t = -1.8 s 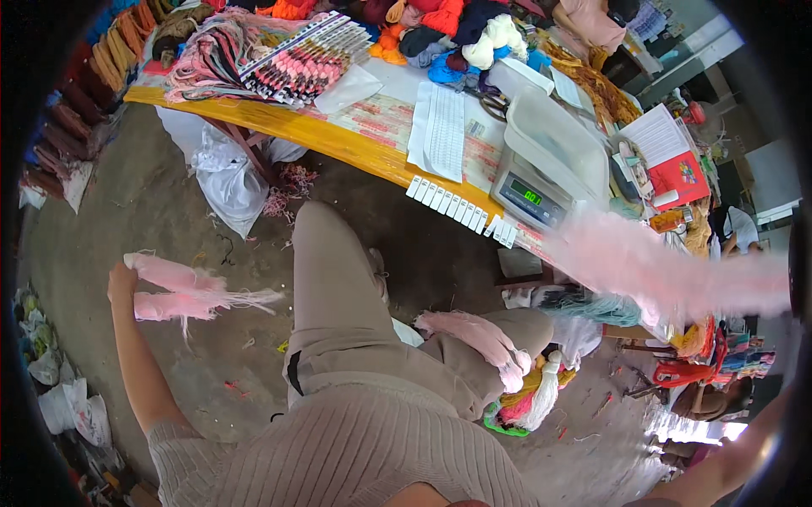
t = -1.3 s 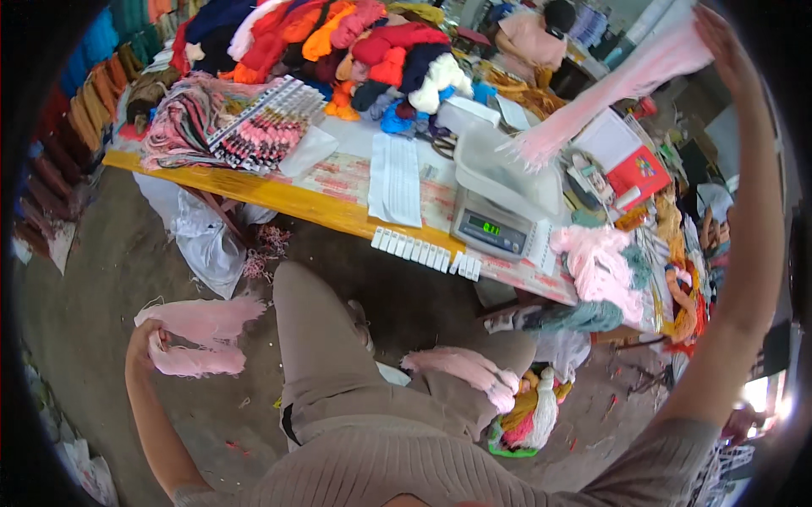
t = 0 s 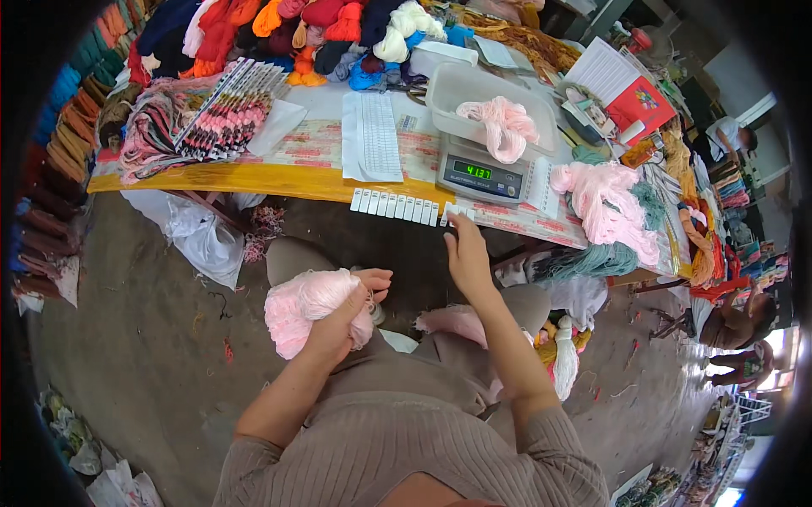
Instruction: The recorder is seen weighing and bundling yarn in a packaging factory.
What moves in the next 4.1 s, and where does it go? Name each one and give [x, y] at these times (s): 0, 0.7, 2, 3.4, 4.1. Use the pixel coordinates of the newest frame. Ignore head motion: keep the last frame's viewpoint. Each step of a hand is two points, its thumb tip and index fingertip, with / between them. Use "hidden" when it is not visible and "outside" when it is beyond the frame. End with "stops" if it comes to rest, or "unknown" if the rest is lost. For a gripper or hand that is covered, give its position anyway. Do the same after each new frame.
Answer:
large pink yarn hank: [311, 308] [321, 308] [316, 310] [373, 287] [375, 286]
small pink yarn skein: [504, 125] [504, 125] [504, 125] [505, 170] [506, 169]
left hand: [364, 287]/[383, 285] [383, 288]/[403, 275] [352, 286]/[391, 251] [409, 225]/[411, 222] [410, 225]/[415, 227]
right hand: [448, 237]/[451, 218] [401, 301]/[397, 295] [497, 183]/[509, 168] [433, 236]/[432, 249] [430, 239]/[433, 251]

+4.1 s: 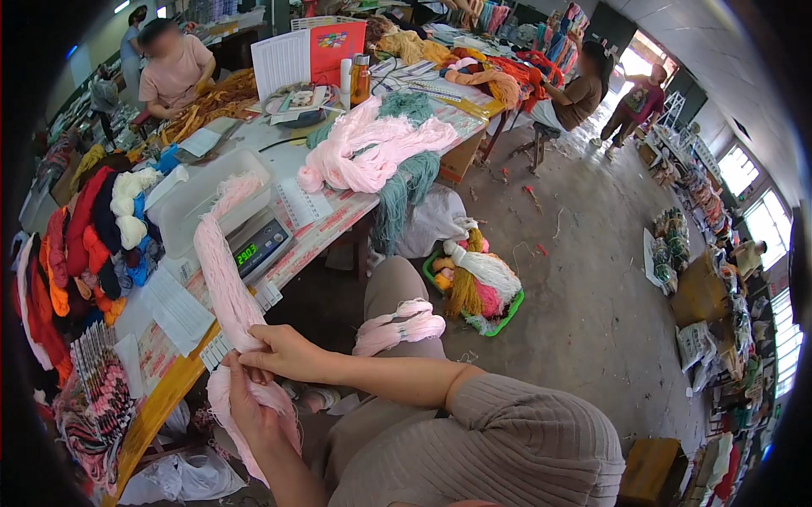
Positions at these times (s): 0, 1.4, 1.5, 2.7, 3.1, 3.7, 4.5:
large pink yarn hank: [260, 412] [244, 415] [240, 418] [261, 409] [239, 424] [243, 447] [243, 430]
small pink yarn skein: [221, 264] [211, 276] [207, 277] [222, 263] [198, 289] [182, 325] [182, 308]
left hand: [231, 356]/[238, 351] [232, 363]/[242, 357] [239, 358]/[249, 352] [239, 355]/[242, 349] [239, 354]/[247, 344] [244, 354]/[256, 350] [243, 348]/[255, 343]
right hand: [244, 354]/[257, 356] [244, 358]/[256, 361] [252, 351]/[261, 355] [250, 353]/[264, 358] [260, 337]/[259, 341] [260, 353]/[265, 356] [257, 342]/[253, 343]

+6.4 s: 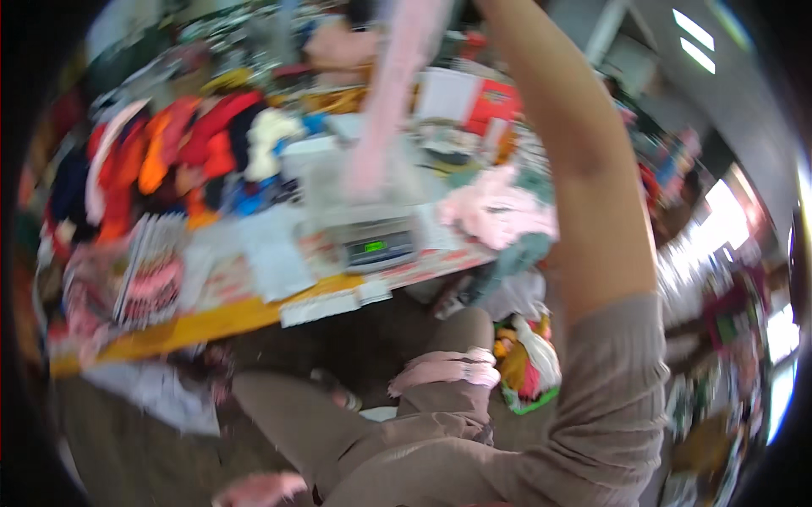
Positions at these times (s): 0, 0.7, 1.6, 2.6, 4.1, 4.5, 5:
large pink yarn hank: [264, 491] [259, 445] [286, 415] [322, 413] [331, 418] [340, 429] [335, 422]
small pink yarn skein: [391, 95] [364, 204] [364, 204] [364, 204] [402, 389] [411, 401] [419, 386]
white numbered label: hidden [377, 292] [377, 292] [378, 379] [417, 377] [416, 386] [431, 380]
left hand: [208, 454]/[211, 452] [229, 436]/[238, 412] [271, 393]/[283, 362] [379, 386]/[375, 380] [410, 392]/[407, 378] [401, 403]/[406, 388] [416, 396]/[407, 393]
right hand: outside [399, 272]/[394, 257] [382, 342]/[374, 348] [391, 374]/[387, 366] [421, 403]/[420, 397] [420, 388]/[421, 401] [422, 392]/[419, 387]

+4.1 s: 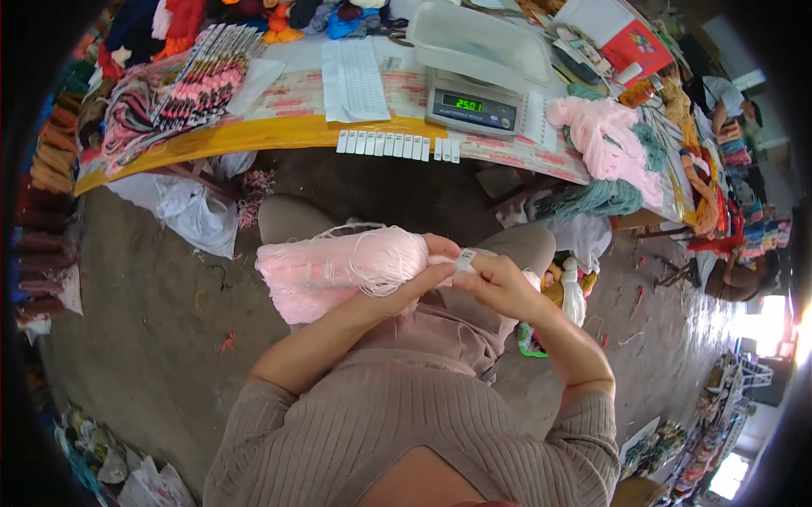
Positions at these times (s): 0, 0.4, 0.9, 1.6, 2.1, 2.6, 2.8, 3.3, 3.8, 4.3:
large pink yarn hank: [345, 266] [350, 284] [348, 273] [311, 258] [304, 248] [346, 267] [331, 264] [336, 262] [330, 259] [300, 279]
small pink yarn skein: [444, 266] [445, 284] [464, 272] [481, 263] [473, 266] [482, 268] stops
white numbered label: [466, 260] [459, 270] [478, 272] hidden hidden hidden hidden hidden hidden hidden
left hand: [451, 274]/[454, 256] [431, 282]/[445, 267] [453, 281]/[443, 274] [320, 229]/[342, 201] [290, 178]/[288, 165] [418, 268]/[431, 247] [385, 255]/[405, 245] [372, 267]/[393, 245] [372, 240]/[394, 231] [280, 263]/[288, 279]
right hand: [455, 293]/[456, 285] [462, 274]/[455, 290] [461, 281]/[461, 273] [584, 287]/[576, 288] [559, 314]/[566, 308] [410, 285]/[412, 278] [416, 269]/[416, 266] [421, 275]/[412, 286] [410, 267]/[408, 267] [471, 249]/[464, 271]

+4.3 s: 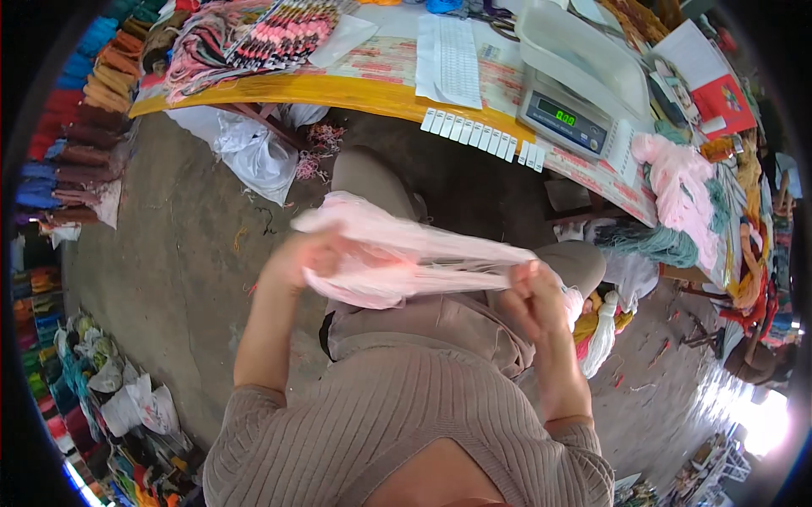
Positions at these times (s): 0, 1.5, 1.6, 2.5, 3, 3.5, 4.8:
large pink yarn hank: [355, 247] [365, 239] [374, 270] [212, 250] [245, 249] [259, 246] [365, 223]
small pink yarn skein: [469, 260] [567, 253] [590, 263] [668, 319] [703, 190] [676, 6] [582, 64]
left hand: [336, 225]/[341, 243] [364, 260]/[363, 251] [349, 286]/[355, 260] [186, 241]/[188, 242] [188, 238]/[183, 241] [201, 240]/[208, 247] [414, 200]/[443, 197]
right hand: [535, 264]/[522, 283] [699, 270]/[691, 274] [707, 288]/[700, 288] [724, 325]/[718, 334] unknown

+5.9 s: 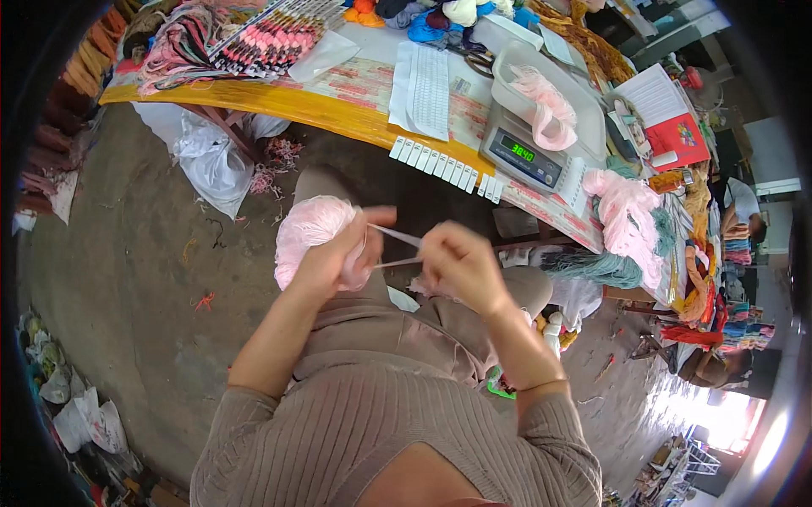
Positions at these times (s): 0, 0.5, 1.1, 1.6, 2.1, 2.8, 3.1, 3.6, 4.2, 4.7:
large pink yarn hank: [315, 236] [248, 275] [316, 276] [340, 271] [354, 278] [339, 276] [343, 280] [326, 279] [340, 255] [340, 263]
small pink yarn skein: [548, 108] [548, 108] [548, 108] [548, 108] [548, 108] [534, 116] [533, 75] [548, 95] [562, 118] [562, 118]
white numbered label: [497, 191] [497, 191] [497, 191] [498, 191] [446, 268] [449, 273] [452, 281] [432, 260] [448, 220] [437, 250]
thin pink yarn strands: [400, 241] [495, 29] [551, 120] hidden hidden hidden hidden hidden hidden hidden
left hand: [359, 217]/[390, 225] [195, 256]/[216, 231] [333, 276]/[370, 296] [380, 272]/[406, 294] [437, 277]/[432, 271] [427, 281]/[436, 269] [433, 291]/[441, 276] [415, 280]/[427, 256] [419, 238]/[443, 217] [433, 250]/[430, 246]

